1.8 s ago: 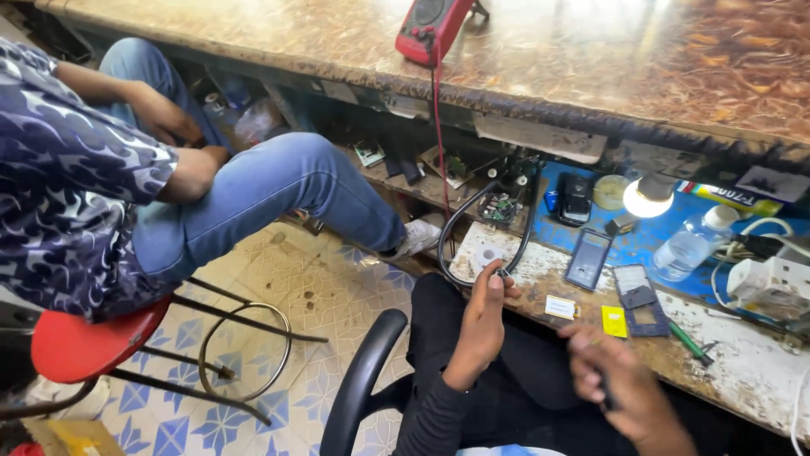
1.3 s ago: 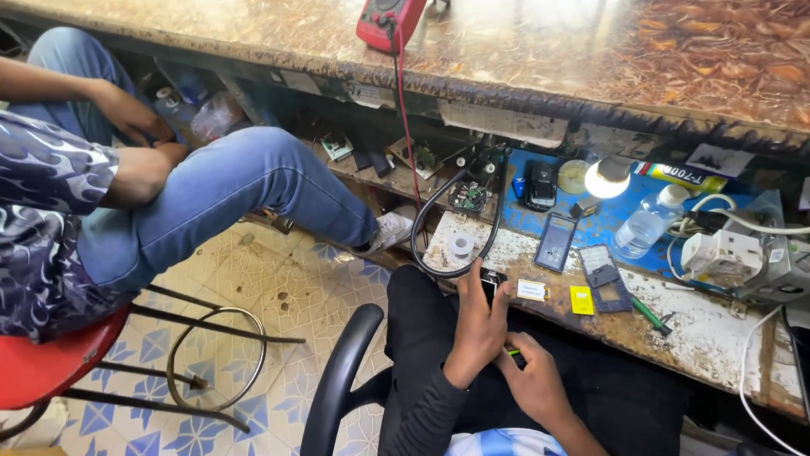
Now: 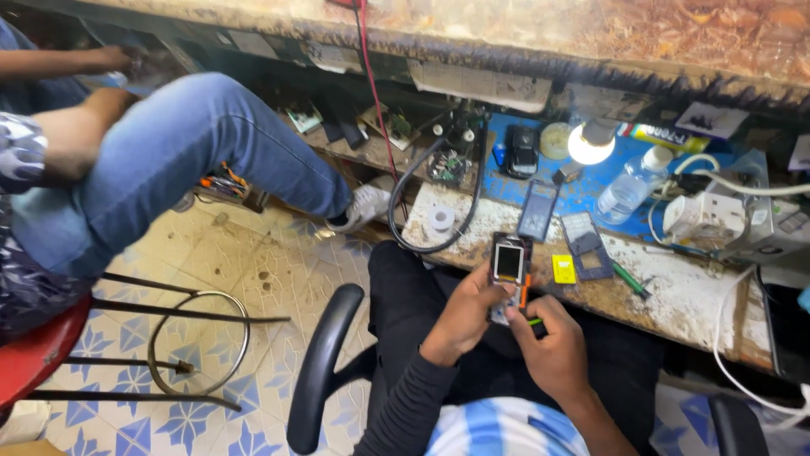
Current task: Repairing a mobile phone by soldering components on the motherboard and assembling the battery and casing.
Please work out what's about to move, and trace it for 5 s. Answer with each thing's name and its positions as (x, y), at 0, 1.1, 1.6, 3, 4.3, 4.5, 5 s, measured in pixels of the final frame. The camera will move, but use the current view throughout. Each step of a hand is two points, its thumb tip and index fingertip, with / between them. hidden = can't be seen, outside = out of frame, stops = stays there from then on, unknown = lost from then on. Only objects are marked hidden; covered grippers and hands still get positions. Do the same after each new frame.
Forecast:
black and orange keypad phone: (508, 279) (480, 295) (484, 296) stops
black phone battery with green stripe: (537, 327) (540, 369) (529, 376) (523, 379) (527, 381) stops
left hand: (514, 288)/(521, 262) (449, 254)/(511, 243) (454, 261)/(515, 244) (458, 286)/(507, 247) (481, 302)/(507, 249) stops
right hand: (511, 311)/(525, 330) (503, 351)/(510, 314) (495, 362)/(511, 316) (494, 362)/(503, 321) (493, 370)/(510, 311) stops

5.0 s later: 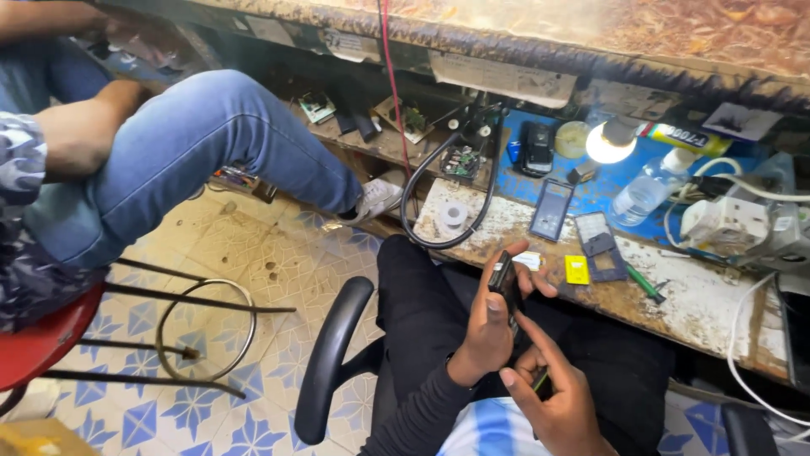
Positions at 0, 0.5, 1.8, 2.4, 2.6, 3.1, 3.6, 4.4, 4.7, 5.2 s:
black and orange keypad phone: (504, 289) (505, 289) (498, 298) (509, 304) (510, 304) (509, 293) (506, 296) (558, 308) (561, 312) (565, 315)
black phone battery with green stripe: (542, 381) (540, 382) (543, 311) (515, 319) (512, 316) (504, 305) hidden hidden hidden hidden
left hand: (497, 299)/(526, 247) (497, 303)/(528, 248) (471, 252)/(536, 258) (490, 261)/(543, 266) (492, 258)/(547, 264) (497, 266)/(543, 261) (516, 261)/(491, 251) (552, 334)/(575, 301) (552, 338)/(577, 315) (552, 338)/(579, 317)
right hand: (505, 370)/(524, 314) (505, 366)/(524, 312) (572, 315)/(574, 279) (527, 305)/(520, 280) (515, 310)/(515, 280) (485, 348)/(506, 288) (523, 325)/(509, 284) (572, 340)/(552, 309) (572, 339)/(554, 312) (573, 339)/(558, 313)

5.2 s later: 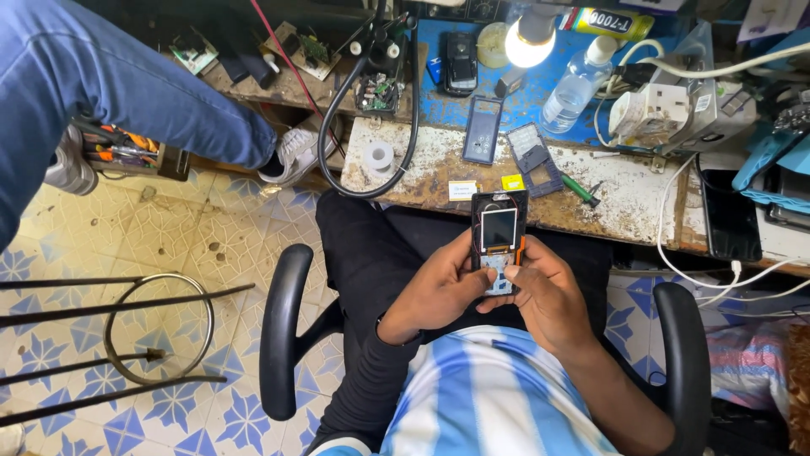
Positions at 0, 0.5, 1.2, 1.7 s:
black and orange keypad phone: (497, 243) (526, 251) (551, 240) (547, 240)
left hand: (488, 270)/(511, 243) (525, 275)/(539, 248) (553, 258)/(566, 238) (549, 256)/(559, 235)
right hand: (508, 266)/(491, 242) (535, 269)/(520, 246) (562, 259)/(547, 237) (559, 255)/(539, 237)

